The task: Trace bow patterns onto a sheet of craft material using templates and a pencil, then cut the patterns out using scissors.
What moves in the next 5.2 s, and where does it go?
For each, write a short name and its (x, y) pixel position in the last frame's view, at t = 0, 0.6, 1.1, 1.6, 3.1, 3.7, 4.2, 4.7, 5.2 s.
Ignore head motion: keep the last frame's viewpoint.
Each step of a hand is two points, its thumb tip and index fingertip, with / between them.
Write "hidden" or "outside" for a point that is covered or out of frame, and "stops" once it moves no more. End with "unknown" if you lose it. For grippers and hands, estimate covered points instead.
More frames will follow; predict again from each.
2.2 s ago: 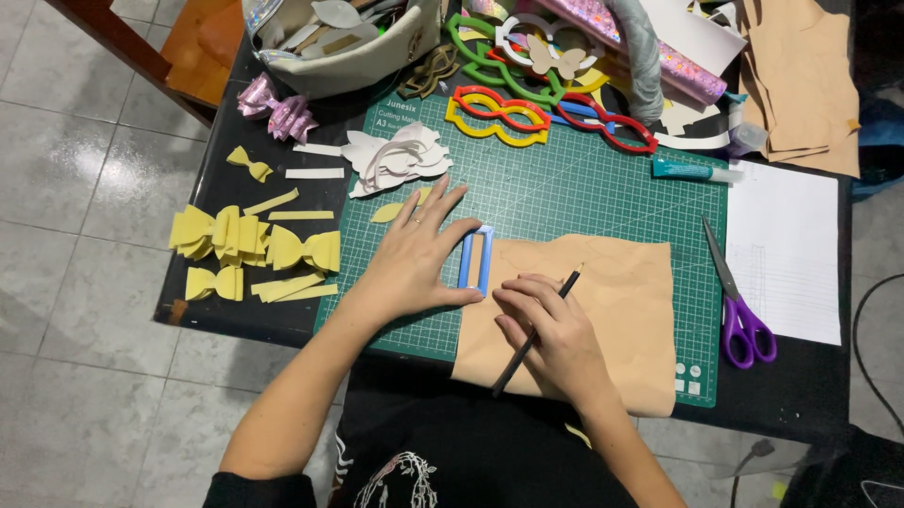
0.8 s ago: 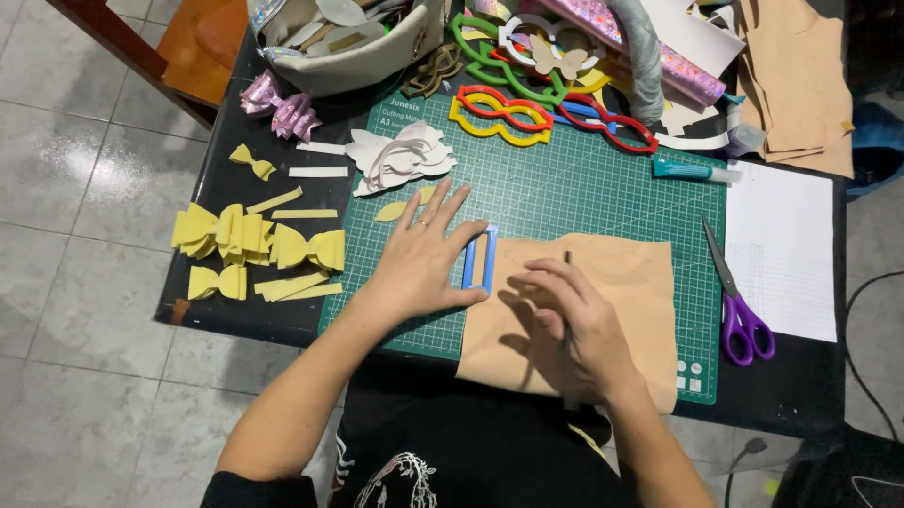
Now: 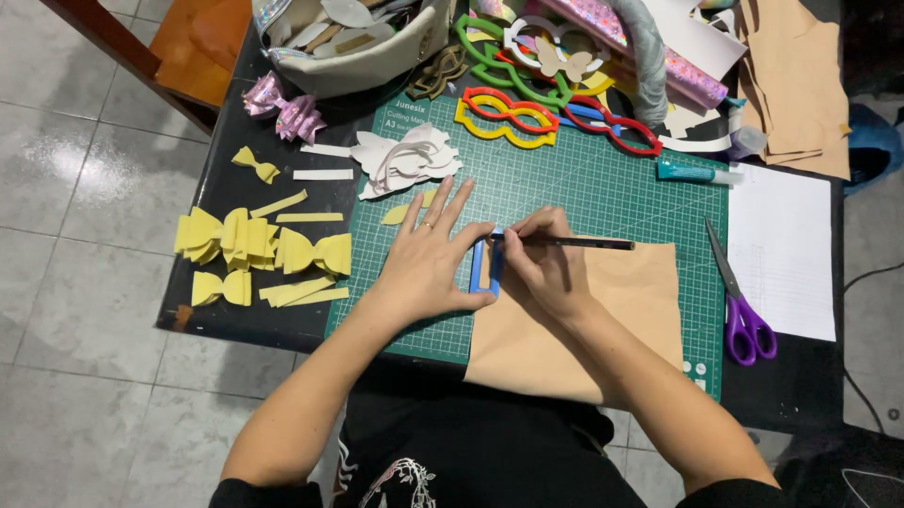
black pencil: (562, 241) (551, 252) (521, 258) (543, 268) (567, 287) (567, 288) (585, 275) (574, 241) (564, 263)
right hand: (505, 234)/(524, 236) (496, 275)/(509, 267) (497, 273)/(504, 257) (494, 269)/(507, 255) (537, 256)/(528, 246) (538, 255)/(529, 245) (541, 248)/(536, 237) (519, 238)/(539, 236) (499, 268)/(516, 263)

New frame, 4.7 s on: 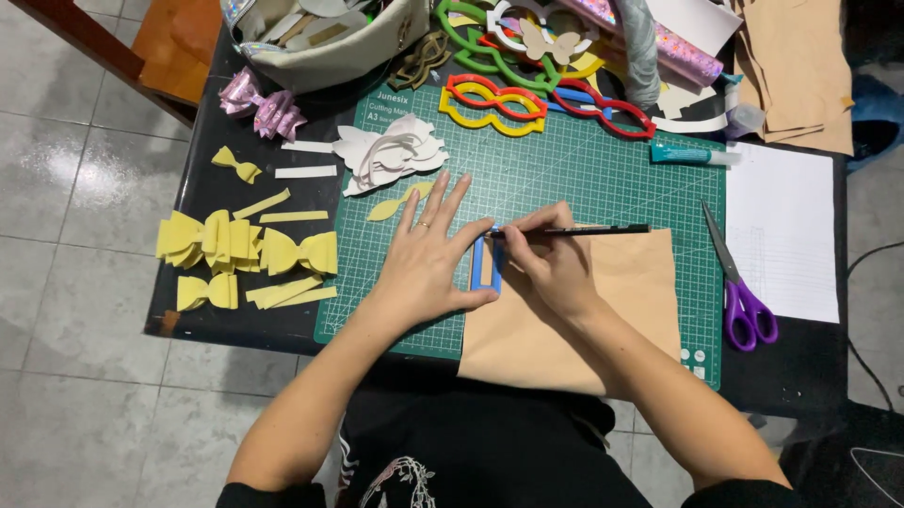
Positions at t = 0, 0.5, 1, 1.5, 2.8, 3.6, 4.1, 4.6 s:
blue rectangular template: (486, 262) (485, 257) (484, 256) (483, 260) (377, 350) (406, 331) (551, 191) hidden
black pencil: (569, 231) (559, 255) (537, 248) (537, 257) (646, 367) stops
left hand: (496, 299)/(489, 223) (490, 295)/(489, 221) (479, 290)/(488, 219) (490, 296)/(488, 220) (405, 381)/(345, 306) (431, 367)/(374, 285) (564, 221)/(526, 140) (652, 145)/(583, 54)
right hand: (512, 230)/(533, 228) (492, 263)/(510, 257) (496, 277)/(506, 262) (504, 245)/(505, 244) (625, 322)/(625, 316) stops

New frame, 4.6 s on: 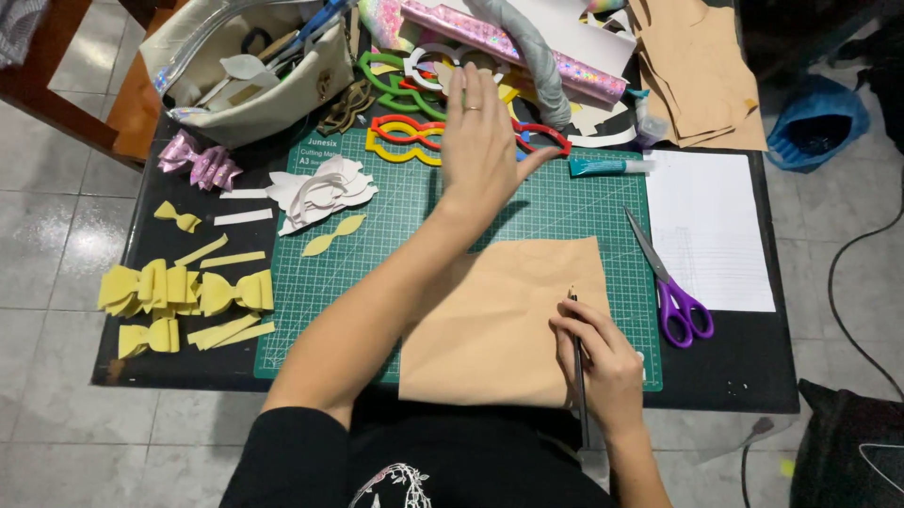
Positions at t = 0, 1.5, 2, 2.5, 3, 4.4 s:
black pencil: (579, 368) (512, 187) stops
left hand: (565, 154)/(490, 80) (445, 369)/(440, 361) stops
right hand: (557, 327)/(555, 321) (573, 212)/(577, 211) (602, 343)/(604, 372) (598, 338)/(605, 372) stops

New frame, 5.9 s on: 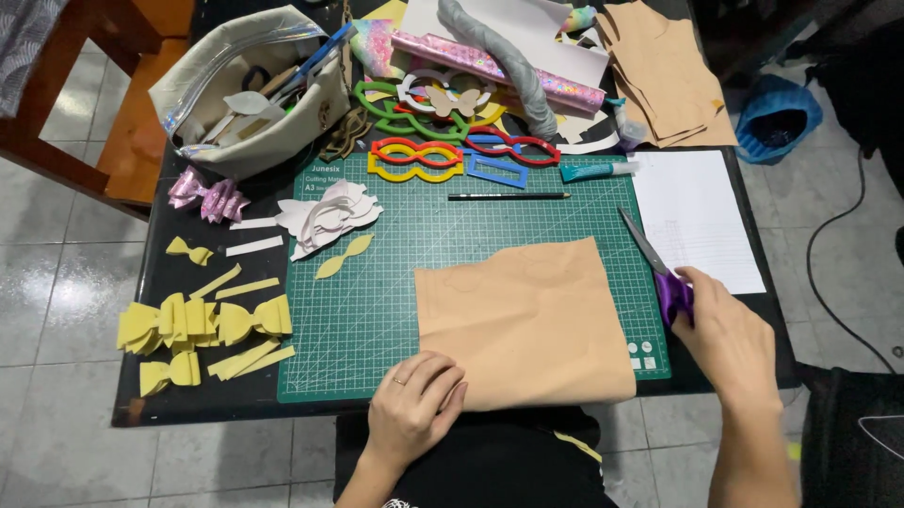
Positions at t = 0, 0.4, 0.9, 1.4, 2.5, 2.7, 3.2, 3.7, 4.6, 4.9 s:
tan craft sheet: (523, 327) (523, 327) (523, 327) (525, 335) (579, 278) (577, 278) (565, 268) (557, 263) (568, 267) (568, 261)
purple-handled scissors: (662, 274) (720, 341) (624, 434) (559, 427) (758, 350) (748, 252) (628, 360) (612, 449) (577, 415) (574, 410)
left hand: (464, 379)/(458, 373) (478, 366)/(452, 348) (478, 341)/(453, 250) (491, 312)/(462, 303) (485, 286)/(479, 294) (493, 331)/(483, 331) (506, 336)/(500, 299) (529, 351)/(525, 353) (545, 357)/(543, 349) (546, 357)/(543, 343)
right hand: (683, 315)/(685, 272) (668, 368)/(690, 348) (618, 462)/(621, 442) (549, 448)/(543, 422) (700, 373)/(706, 351) (706, 276)/(713, 256) (605, 406)/(616, 393) (633, 493)/(627, 501) (578, 441)/(576, 458) (570, 436)/(572, 452)

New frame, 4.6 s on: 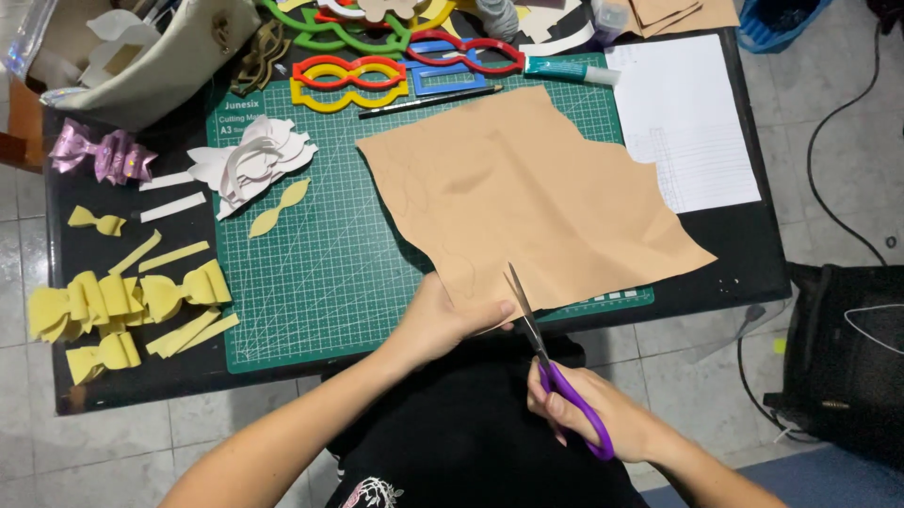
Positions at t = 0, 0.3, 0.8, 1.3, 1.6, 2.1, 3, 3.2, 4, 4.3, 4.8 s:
tan craft sheet: (525, 206) (525, 200) (526, 202) (527, 204) (527, 204) (527, 206) (512, 209) (504, 206) stops
purple-handled scissors: (548, 367) (546, 362) (547, 363) (547, 358) (544, 350) (553, 350) (566, 312) (558, 302) (555, 298) (548, 298) (543, 299)
left hand: (513, 308)/(512, 296) (514, 307)/(512, 290) (514, 307)/(511, 293) (516, 308)/(505, 314) (515, 314)/(514, 289) (515, 315)/(506, 302) (491, 324)/(481, 276) (486, 322)/(475, 276) (471, 324)/(458, 259) (470, 322)/(457, 260) (467, 324)/(450, 275)
right hand: (546, 400)/(549, 410) (539, 394)/(546, 403) (531, 395)/(547, 404) (533, 395)/(551, 400) (533, 386)/(548, 391) (543, 389)/(565, 390) (588, 349)/(607, 345) (587, 330)/(601, 334) (583, 337)/(601, 319) (580, 340)/(596, 317) (574, 344)/(593, 306)

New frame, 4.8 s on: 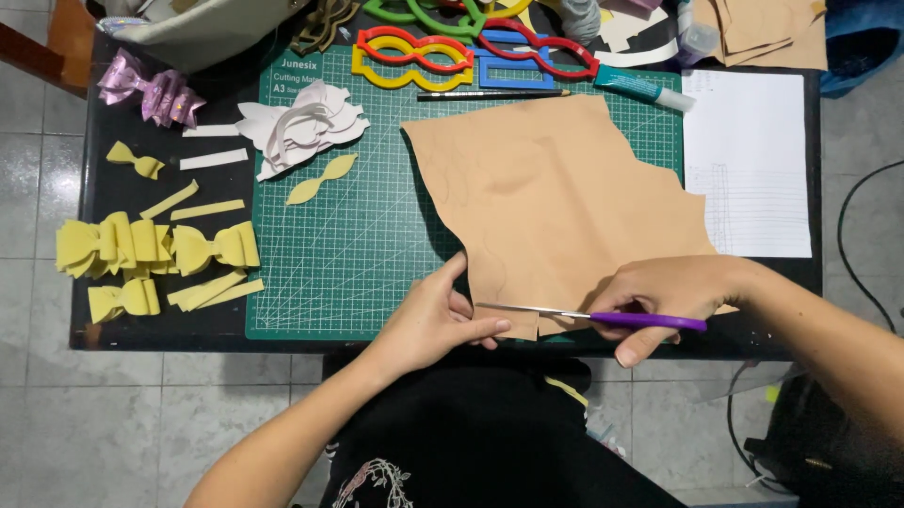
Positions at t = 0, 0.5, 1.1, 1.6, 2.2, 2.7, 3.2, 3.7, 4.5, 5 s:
tan craft sheet: (558, 216) (560, 217) (559, 218) (565, 221) (577, 229) (580, 228) (586, 230) (591, 237) (592, 244) (589, 247)
purple-handled scissors: (589, 316) (594, 322) (582, 326) (587, 349) (565, 368) (568, 373) (572, 372) (586, 371) (598, 374) (590, 366)
left hand: (509, 329)/(496, 275) (507, 334)/(493, 287) (499, 330)/(482, 263) (501, 325)/(484, 256) (525, 333)/(513, 272) (531, 311)/(512, 262) (541, 319)/(524, 277) (551, 334)/(545, 300) (541, 333)/(536, 304) (553, 338)/(528, 307)
right hand: (619, 368)/(640, 332) (619, 372)/(644, 342) (598, 376)/(624, 350) (594, 401)/(625, 380) (572, 416)/(568, 411) (567, 415)/(562, 413) (553, 406)/(566, 414) (578, 406)/(583, 410) (590, 416)/(607, 407) (593, 414)/(557, 367)

